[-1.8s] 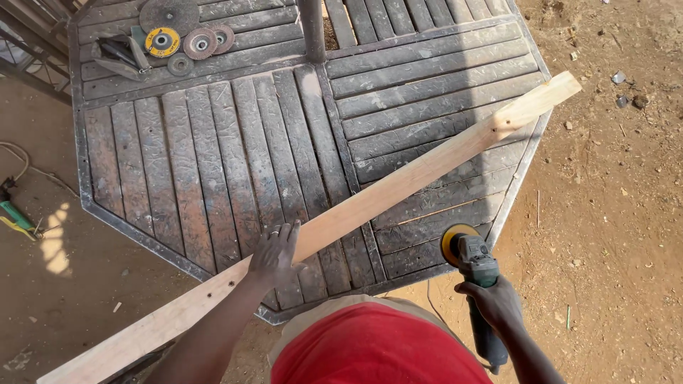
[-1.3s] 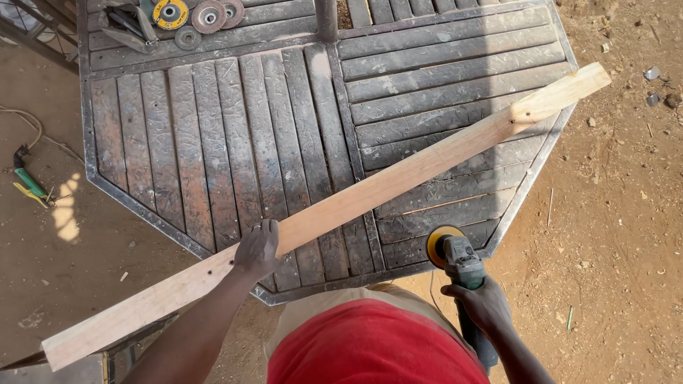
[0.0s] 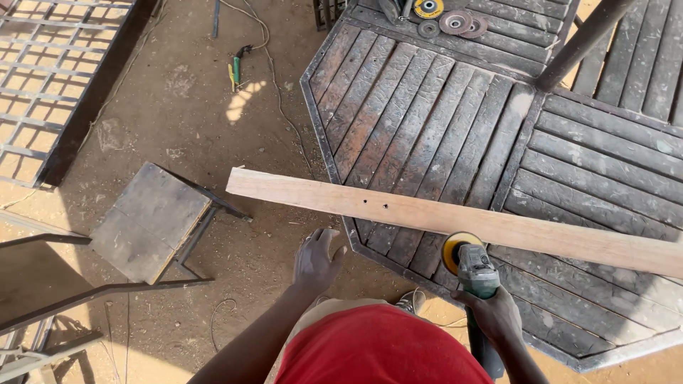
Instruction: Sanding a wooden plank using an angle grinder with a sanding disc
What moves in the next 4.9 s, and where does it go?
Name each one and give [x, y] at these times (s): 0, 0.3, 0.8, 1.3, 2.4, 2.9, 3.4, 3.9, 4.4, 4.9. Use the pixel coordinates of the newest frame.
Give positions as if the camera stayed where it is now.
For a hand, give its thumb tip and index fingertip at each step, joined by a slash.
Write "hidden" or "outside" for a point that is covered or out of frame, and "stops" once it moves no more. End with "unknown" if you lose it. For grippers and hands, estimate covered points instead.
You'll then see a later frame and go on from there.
green angle grinder with yellow sanding disc: [480, 293] [443, 295] [400, 323] [390, 295] [316, 244] [332, 252] [341, 259] [328, 248] [254, 224] [362, 231]
left hand: [342, 248]/[337, 236] [310, 272]/[306, 260] [263, 294]/[265, 286] [272, 277]/[270, 265] [318, 285]/[314, 274] [321, 295]/[323, 272] [326, 305]/[329, 281] [318, 287]/[320, 267] [272, 253]/[263, 246] [360, 271]/[356, 257]
right hand: [454, 293]/[474, 291] [415, 303]/[437, 298] [368, 334]/[393, 322] [365, 305]/[384, 302] [298, 244]/[314, 244] [324, 253]/[321, 256] [328, 264]/[327, 265] [323, 245]/[320, 254] [236, 216]/[248, 225] [354, 218]/[357, 232]

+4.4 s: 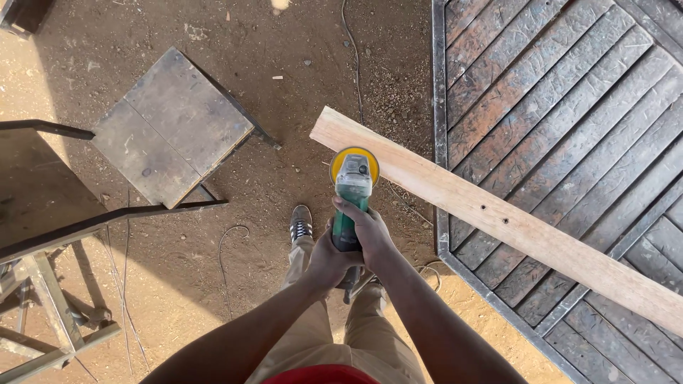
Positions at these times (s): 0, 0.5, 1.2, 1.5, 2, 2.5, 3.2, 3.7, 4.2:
green angle grinder with yellow sanding disc: [349, 211] [484, 258] [472, 244] [360, 185] [397, 198] [545, 301] [425, 228] [527, 304] [404, 233]
left hand: [368, 257]/[352, 238] [482, 317]/[475, 294] [485, 306]/[472, 280] [377, 234]/[366, 220] [406, 248]/[397, 232] [528, 352]/[526, 321] [431, 286]/[422, 266] [511, 357]/[505, 329] [414, 289]/[404, 262]
right hand: [332, 199]/[337, 207] [474, 236]/[462, 246] [459, 226]/[453, 241] [333, 172]/[344, 191] [378, 181]/[381, 198] [551, 286]/[529, 290] [415, 222]/[411, 234] [524, 290]/[506, 297] [393, 227]/[390, 236]

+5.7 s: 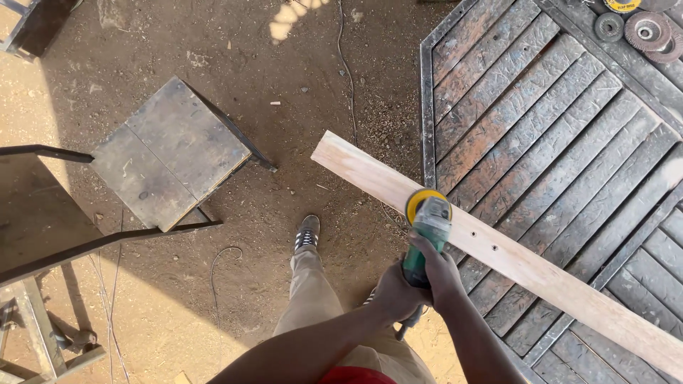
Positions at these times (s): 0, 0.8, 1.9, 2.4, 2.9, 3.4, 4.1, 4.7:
green angle grinder with yellow sanding disc: [425, 245] [339, 205] [365, 227] [327, 183] [365, 221] [349, 194] [344, 187] [445, 249]
left hand: [441, 303]/[426, 282] [368, 248]/[356, 231] [397, 271]/[381, 257] [356, 220]/[346, 210] [392, 269]/[376, 248] [376, 240]/[362, 224] [364, 227]/[357, 218] [453, 302]/[445, 286]
right hand: [399, 230]/[403, 251] [315, 199]/[325, 213] [329, 222]/[347, 238] [297, 176]/[316, 193] [345, 216]/[349, 227] [314, 184]/[336, 204] [309, 172]/[327, 192] [435, 230]/[429, 243]

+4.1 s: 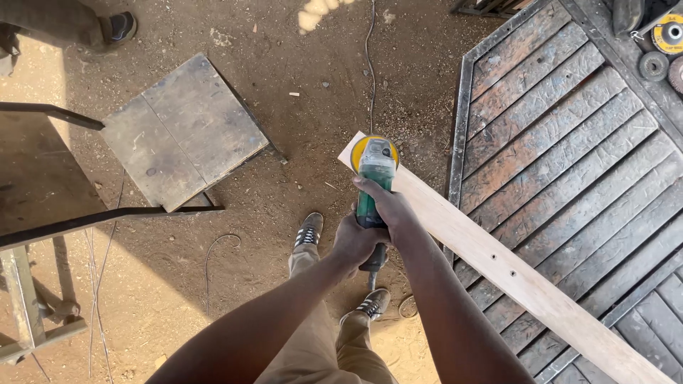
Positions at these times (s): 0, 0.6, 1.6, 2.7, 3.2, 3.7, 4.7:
green angle grinder with yellow sanding disc: [374, 194] [469, 272] [446, 303] [536, 373] [499, 325] [568, 366] outside
left hand: [389, 238]/[382, 228] [475, 328]/[466, 310] [443, 364]/[437, 337] outside outside/[493, 370] outside outside
right hand: [344, 175]/[354, 196] [461, 251]/[452, 263] [430, 291]/[427, 301] [530, 355]/[515, 359] [494, 321]/[481, 324] [564, 343]/[541, 354] outside

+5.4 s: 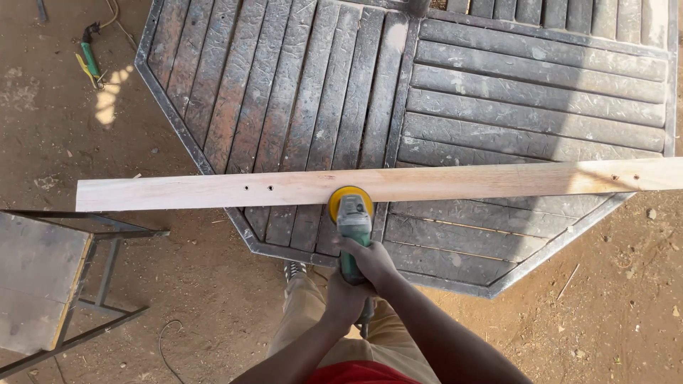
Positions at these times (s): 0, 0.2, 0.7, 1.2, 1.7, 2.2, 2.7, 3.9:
green angle grinder with yellow sanding disc: [354, 242] [446, 236] [332, 241] [407, 240] [408, 224] [370, 229] [469, 211] [470, 223]
left hand: [377, 294]/[371, 281] [455, 286]/[447, 271] [353, 289]/[341, 272] [423, 292]/[415, 275] [428, 267]/[416, 250] [398, 267]/[394, 265] [477, 255]/[469, 241] [475, 276]/[470, 261]
right hand: [334, 242]/[343, 253] [433, 225]/[432, 236] [311, 243]/[318, 249] [392, 234]/[394, 243] [380, 221]/[394, 236] [351, 230]/[363, 242] [446, 198]/[452, 219] [455, 212]/[452, 230]

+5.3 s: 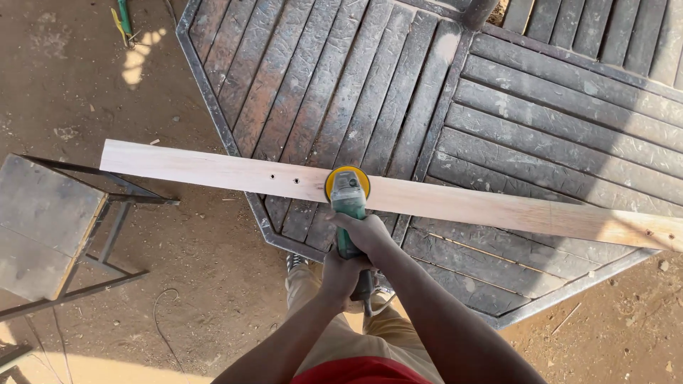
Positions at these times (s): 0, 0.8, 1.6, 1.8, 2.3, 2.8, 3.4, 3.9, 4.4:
green angle grinder with yellow sanding disc: [350, 221] [476, 238] [213, 184] [209, 172] [349, 180] outside [618, 270] [624, 267] [533, 236]
left hand: [376, 266]/[371, 251] [493, 289]/[475, 274] [247, 202]/[237, 205] [244, 198]/[234, 196] [360, 213]/[356, 214] [449, 237]/[422, 221] [402, 163]/[387, 155] [395, 163]/[386, 156] [398, 175]/[387, 156]
right hand: [329, 217]/[341, 235] [460, 213]/[462, 237] [190, 182]/[215, 183] [186, 177]/[212, 178] [313, 171]/[336, 174] [653, 241]/[669, 247] [587, 262]/[611, 266] [597, 251]/[617, 258] [512, 238]/[534, 238]

